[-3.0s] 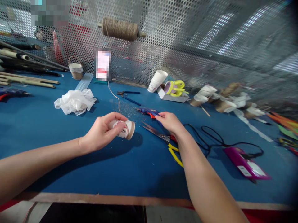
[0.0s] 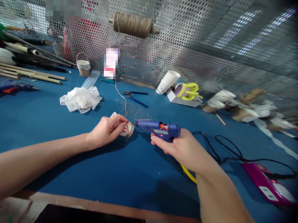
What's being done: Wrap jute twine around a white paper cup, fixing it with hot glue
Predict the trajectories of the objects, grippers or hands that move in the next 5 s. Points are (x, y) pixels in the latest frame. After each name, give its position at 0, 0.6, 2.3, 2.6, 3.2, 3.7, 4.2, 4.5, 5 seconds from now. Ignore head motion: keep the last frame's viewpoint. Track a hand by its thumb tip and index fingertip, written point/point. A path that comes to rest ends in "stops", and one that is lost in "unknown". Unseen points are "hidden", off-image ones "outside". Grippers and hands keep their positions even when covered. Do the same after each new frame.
blue hot glue gun: (161, 129) (161, 129) (161, 138) (164, 133) (160, 129) (160, 129) (163, 133) (173, 113) (162, 118)
left hand: (124, 124)/(127, 125) (125, 126)/(128, 125) (124, 121)/(126, 122) (124, 124)/(126, 124) (124, 126)/(128, 126) (124, 125)/(127, 125) (124, 121)/(126, 122) (124, 121)/(126, 122) (126, 130)/(131, 129)
right hand: (152, 135)/(153, 143) (151, 136)/(154, 144) (152, 146)/(154, 152) (154, 140)/(159, 149) (153, 136)/(157, 145) (152, 137)/(156, 145) (153, 141)/(157, 147) (164, 117)/(167, 123) (160, 117)/(164, 124)

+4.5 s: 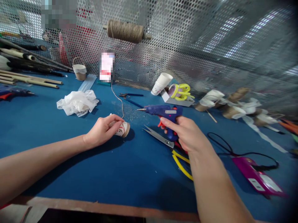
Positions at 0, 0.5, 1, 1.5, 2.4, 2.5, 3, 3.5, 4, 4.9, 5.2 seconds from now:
white paper cup with twine-wrapped base: (120, 128) (123, 129) (129, 141) (128, 143) (129, 144) (130, 144) (130, 142) (129, 142) (128, 142) (120, 128) (119, 129)
blue hot glue gun: (167, 113) (157, 118) (158, 120) stops
jute twine strand: (122, 103) (122, 103) (122, 112) (141, 114) (139, 115) (139, 115) (134, 115) (132, 116) (132, 117) (122, 110) (122, 110)
left hand: (120, 122)/(123, 123) (123, 131)/(128, 130) (129, 147)/(137, 148) (129, 137)/(132, 136) (129, 139)/(133, 139) (129, 139)/(133, 139) (128, 140)/(133, 141) (126, 140)/(134, 140) (126, 135)/(131, 132) (122, 117)/(123, 117) (121, 117)/(123, 117)
right hand: (158, 117)/(162, 123) (155, 117)/(159, 124) (128, 128)/(126, 125) (142, 120)/(141, 123) (139, 122)/(139, 125) (139, 122)/(138, 125) (135, 125)/(136, 129) (132, 128)/(133, 130) (132, 129)/(133, 133) (129, 133)/(131, 132) (128, 134)/(131, 135)

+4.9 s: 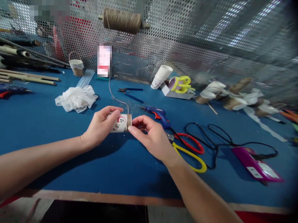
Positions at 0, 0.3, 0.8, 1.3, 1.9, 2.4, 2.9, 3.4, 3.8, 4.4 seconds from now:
white paper cup with twine-wrapped base: (120, 123) (119, 124) (126, 123) (124, 122) (122, 123) (122, 124) stops
left hand: (121, 111)/(122, 112) (121, 111)/(123, 112) (126, 126)/(132, 119) (127, 116)/(129, 113) (125, 116)/(125, 115) (126, 117)/(125, 116) (125, 116)/(125, 117) stops
right hand: (129, 126)/(131, 126) (128, 128)/(131, 128) (137, 118)/(137, 122) (133, 127)/(135, 130) (128, 129)/(132, 127) stops

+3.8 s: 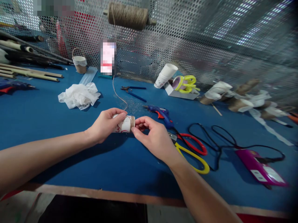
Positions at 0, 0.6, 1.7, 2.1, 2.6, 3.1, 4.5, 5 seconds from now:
white paper cup with twine-wrapped base: (124, 124) (124, 124) (125, 124) (125, 123) (125, 123) (121, 118) stops
blue hot glue gun: (162, 113) (162, 113) (162, 113) (162, 113) (173, 100) (162, 121) (155, 128) (157, 124)
right hand: (133, 128)/(133, 126) (133, 128)/(134, 127) (138, 119)/(137, 128) (169, 109)/(169, 111) (168, 112)/(172, 108) (151, 132)/(151, 132) (147, 135)/(155, 142) (147, 132)/(154, 138)

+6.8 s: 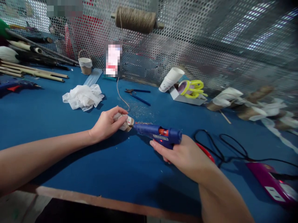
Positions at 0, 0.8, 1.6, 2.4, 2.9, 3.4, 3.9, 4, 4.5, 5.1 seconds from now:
white paper cup with twine-wrapped base: (124, 122) (125, 122) (124, 122) (126, 124) (132, 138) (131, 134) (134, 138) (134, 138) (131, 135) (135, 139)
blue hot glue gun: (160, 134) (161, 127) (161, 130) (164, 113) (152, 112) stops
jute twine strand: (126, 103) (126, 103) (126, 103) (126, 103) (123, 112) (164, 103) (158, 105) (159, 105) (168, 103) (159, 106)
left hand: (127, 117)/(127, 115) (127, 118)/(127, 117) (126, 116)/(126, 115) (128, 122)/(130, 116) (137, 147)/(144, 142) (137, 131)/(136, 120) (138, 137)/(139, 126) (138, 137)/(139, 126) (138, 132)/(136, 123) (137, 137)/(139, 128)
right hand: (150, 141)/(160, 150) (151, 134)/(158, 143) (151, 136)/(157, 144) (158, 114)/(163, 120) (137, 108)/(121, 129) (159, 109)/(155, 114) (151, 111)/(150, 116) (151, 111)/(150, 117) (161, 109)/(158, 116) (152, 111)/(151, 117)

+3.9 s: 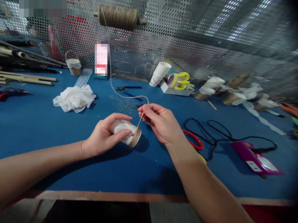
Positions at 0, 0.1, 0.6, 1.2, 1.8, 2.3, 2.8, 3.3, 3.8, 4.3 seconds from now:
white paper cup with twine-wrapped base: (127, 132) (127, 132) (124, 130) (127, 133) (127, 131) (125, 129) (122, 125) (120, 119) stops
jute twine strand: (146, 99) (147, 99) (154, 96) (147, 99) (141, 103) (132, 106) (126, 107) (111, 99) stops
left hand: (130, 131)/(131, 120) (130, 131)/(130, 120) (130, 126)/(129, 119) (129, 131)/(130, 122) (128, 131)/(130, 124) (127, 126)/(127, 118) (124, 114)/(123, 112) (122, 111)/(122, 109) (122, 113)/(123, 111) (122, 114)/(123, 111)
right hand: (140, 105)/(140, 110) (140, 105)/(140, 111) (148, 102)/(147, 109) (141, 105)/(141, 111) (135, 109)/(135, 116) (128, 115)/(130, 120) (124, 118)/(129, 124) (136, 110)/(138, 112) (128, 121)/(132, 116) (128, 120)/(133, 116)

